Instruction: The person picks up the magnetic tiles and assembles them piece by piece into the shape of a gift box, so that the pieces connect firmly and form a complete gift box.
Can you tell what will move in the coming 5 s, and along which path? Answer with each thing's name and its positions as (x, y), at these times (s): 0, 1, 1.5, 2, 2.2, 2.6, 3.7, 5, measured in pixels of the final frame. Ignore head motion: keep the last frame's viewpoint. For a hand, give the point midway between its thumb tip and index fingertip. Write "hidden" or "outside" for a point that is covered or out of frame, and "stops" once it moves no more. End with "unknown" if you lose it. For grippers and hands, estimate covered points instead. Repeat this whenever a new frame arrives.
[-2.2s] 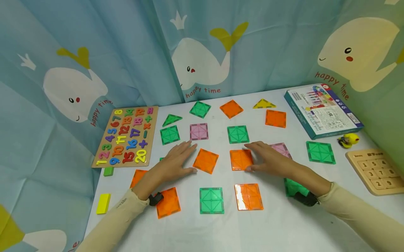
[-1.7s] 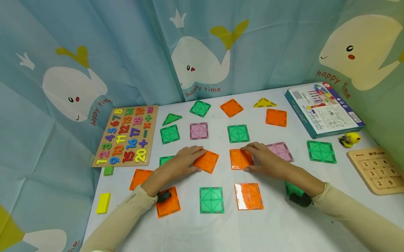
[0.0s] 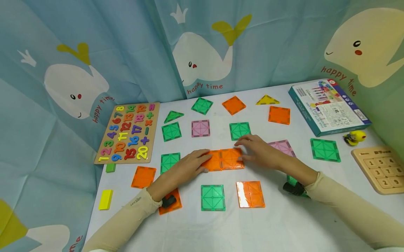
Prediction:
green square magnetic tile: (241, 131) (229, 136) (228, 140) stops
purple square magnetic tile: (201, 128) (201, 128) (201, 128) (201, 128) (201, 128) (202, 128) (208, 141) (208, 141)
purple square magnetic tile: (282, 149) (282, 149) (282, 149) (282, 149) (282, 149) (282, 149) (282, 149) (273, 152)
left hand: (218, 163) (218, 163) (218, 163) (218, 163) (215, 151) (208, 132) (218, 151) (218, 151)
right hand: (245, 153) (239, 133) (237, 139) (238, 156) stops

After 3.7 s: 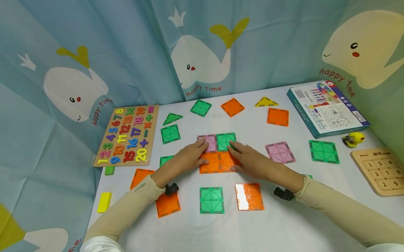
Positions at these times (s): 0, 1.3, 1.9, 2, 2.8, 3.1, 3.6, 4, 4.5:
purple square magnetic tile: (280, 153) (271, 154) (251, 159) stops
orange square magnetic tile: (278, 117) (278, 117) (278, 117) (278, 117) (276, 118) (265, 126) (246, 140) stops

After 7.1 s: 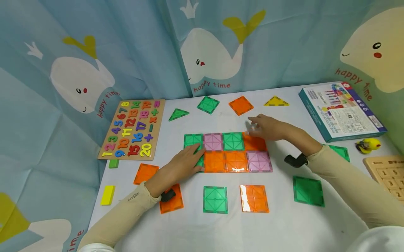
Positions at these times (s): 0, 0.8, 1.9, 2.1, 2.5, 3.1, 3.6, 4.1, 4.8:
orange square magnetic tile: (241, 106) (236, 109) (231, 124) stops
green square magnetic tile: (208, 104) (208, 104) (208, 104) (207, 105) (206, 109) (211, 125) stops
green square magnetic tile: (215, 200) (215, 200) (215, 200) (215, 200) (215, 200) (215, 200) (215, 200) (215, 198) (216, 185)
right hand: (255, 126) (247, 108) (229, 108) (222, 103) (215, 107) (219, 124) (227, 165) (225, 218) (226, 196)

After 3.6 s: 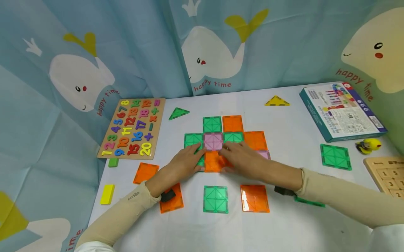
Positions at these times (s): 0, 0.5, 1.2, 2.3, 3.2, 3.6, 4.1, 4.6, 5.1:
green square magnetic tile: (216, 200) (215, 198) (216, 185) (220, 187) stops
orange square magnetic tile: (254, 198) (254, 198) (254, 198) (254, 198) (254, 199) (249, 194) (240, 185) stops
right hand: (228, 165) (226, 218) (227, 196) (227, 144) (260, 208) (258, 203) (248, 194) (253, 190) (276, 160)

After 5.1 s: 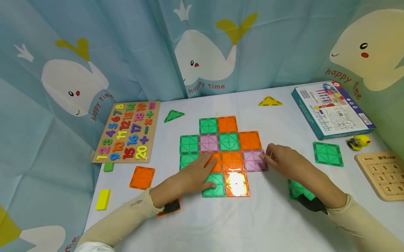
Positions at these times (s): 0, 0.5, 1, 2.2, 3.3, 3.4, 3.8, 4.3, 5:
purple square magnetic tile: (255, 161) (254, 160) (254, 160) (250, 158) (246, 155) stops
orange square magnetic tile: (250, 141) (250, 140) (250, 140) (245, 136) (242, 133) stops
green square magnetic tile: (213, 185) (213, 185) (213, 185) (213, 185) (214, 169) stops
orange square magnetic tile: (237, 184) (237, 184) (237, 184) (237, 184) (237, 170) stops
left hand: (224, 172) (236, 182) (237, 185) (236, 184) (233, 168) (231, 167) (192, 151) (193, 155) (192, 150)
right hand: (271, 159) (266, 153) (263, 153) (257, 144) (251, 144) stops

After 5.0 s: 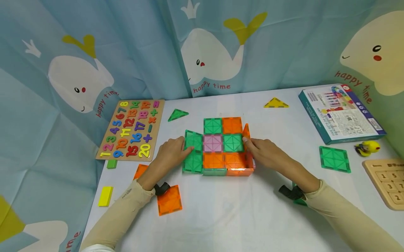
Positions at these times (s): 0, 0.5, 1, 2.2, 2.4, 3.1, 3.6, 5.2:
orange square magnetic tile: (214, 160) (214, 160) (209, 160) (205, 144) stops
orange square magnetic tile: (235, 160) (235, 160) (230, 166) (206, 161) stops
green square magnetic tile: (233, 143) (233, 143) (233, 147) (228, 159) stops
purple square magnetic tile: (213, 143) (213, 143) (213, 143) (225, 143) stops
purple square magnetic tile: (250, 158) (250, 158) (242, 167) (205, 173) stops
orange square magnetic tile: (246, 134) (246, 135) (246, 145) (231, 171) stops
green square magnetic tile: (194, 141) (201, 136) (203, 134) (224, 129) stops
green square magnetic tile: (193, 162) (201, 159) (196, 154) (203, 131) stops
orange square magnetic tile: (232, 125) (232, 125) (238, 130) (249, 160) (251, 162) (251, 162) (248, 159) (242, 157)
green square magnetic tile: (213, 126) (213, 126) (218, 126) (246, 141) (246, 141) (246, 141) (241, 137) (237, 135)
green square magnetic tile: (215, 172) (215, 172) (204, 170) (192, 140) stops
orange square magnetic tile: (240, 172) (240, 172) (228, 177) (192, 161) stops
left hand: (196, 150) (210, 148) (212, 138) (203, 127) (198, 136) (199, 152) (199, 151) (200, 136)
right hand: (253, 146) (253, 149) (246, 167) (256, 173) (263, 152) (262, 151) (258, 147) (335, 150)

